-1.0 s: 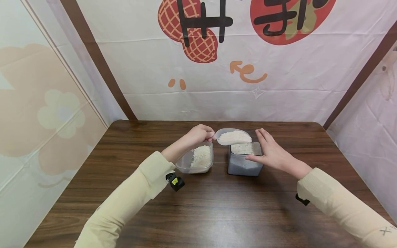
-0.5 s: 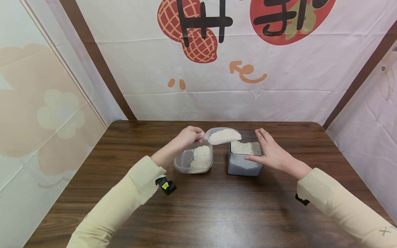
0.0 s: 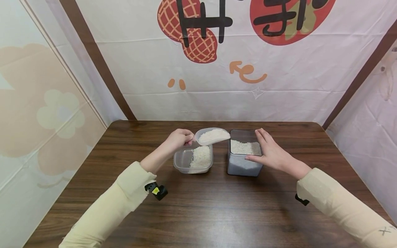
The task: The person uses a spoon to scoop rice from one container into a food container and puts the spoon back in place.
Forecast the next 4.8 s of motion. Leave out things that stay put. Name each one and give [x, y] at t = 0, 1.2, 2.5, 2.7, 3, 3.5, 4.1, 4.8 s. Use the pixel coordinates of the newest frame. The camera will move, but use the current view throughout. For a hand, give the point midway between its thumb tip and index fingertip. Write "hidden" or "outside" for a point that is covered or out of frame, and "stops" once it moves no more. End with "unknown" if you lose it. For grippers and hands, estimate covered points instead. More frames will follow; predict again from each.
translucent plastic rice scoop: [211, 136] [187, 141] [174, 147] stops
left hand: [186, 139] [163, 145] [151, 150] [151, 150] [150, 150] [150, 148] [150, 147] [150, 143]

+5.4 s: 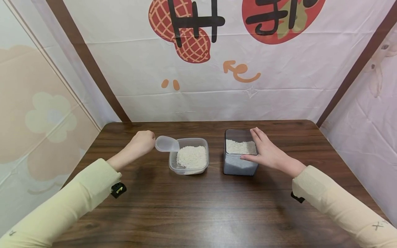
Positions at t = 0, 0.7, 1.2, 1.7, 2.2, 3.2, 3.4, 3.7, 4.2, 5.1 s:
translucent plastic rice scoop: [166, 144] [176, 134] [187, 126] [200, 123] [212, 123] [225, 129] [227, 130] [228, 130] [230, 131] [235, 131]
left hand: [145, 141] [153, 132] [162, 124] [175, 120] [188, 120] [203, 125] [204, 126] [208, 127] [213, 127] [219, 127]

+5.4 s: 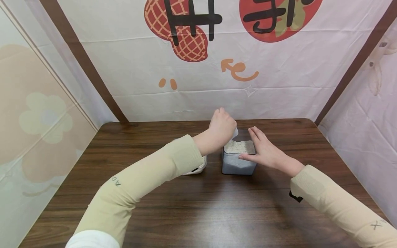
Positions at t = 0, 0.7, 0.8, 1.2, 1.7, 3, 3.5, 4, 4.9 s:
left hand: [221, 127] [226, 132] [227, 133] [229, 134] [229, 139] [227, 141] [227, 142] [230, 149] [229, 145]

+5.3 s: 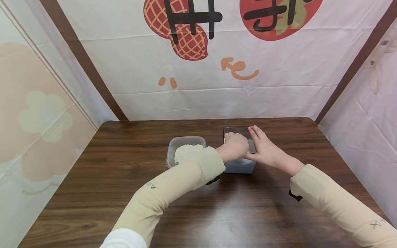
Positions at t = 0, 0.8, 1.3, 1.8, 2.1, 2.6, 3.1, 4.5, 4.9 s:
left hand: [235, 149] [231, 147] [232, 147] [232, 148] [232, 146] [228, 141] [221, 141] [219, 139] [216, 139]

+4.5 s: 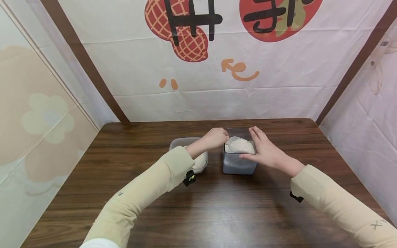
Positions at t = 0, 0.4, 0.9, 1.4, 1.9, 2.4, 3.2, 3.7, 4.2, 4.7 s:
translucent plastic rice scoop: [239, 145] [239, 144] [238, 143] [237, 141] [234, 140] [233, 140] [220, 137] [207, 139] [199, 143] [193, 146]
left hand: [220, 140] [217, 140] [214, 139] [211, 138] [208, 137] [206, 137] [193, 137] [180, 139] [173, 143] [167, 145]

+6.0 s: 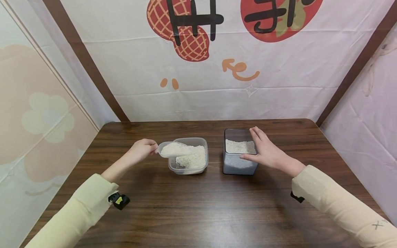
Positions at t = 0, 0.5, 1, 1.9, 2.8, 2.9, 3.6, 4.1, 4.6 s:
translucent plastic rice scoop: [174, 149] [169, 149] [166, 151] [165, 152] [167, 148] [168, 147] [181, 138] [193, 131] [202, 127]
left hand: [148, 149] [145, 148] [143, 148] [141, 149] [146, 144] [147, 142] [158, 133] [169, 126] [178, 121]

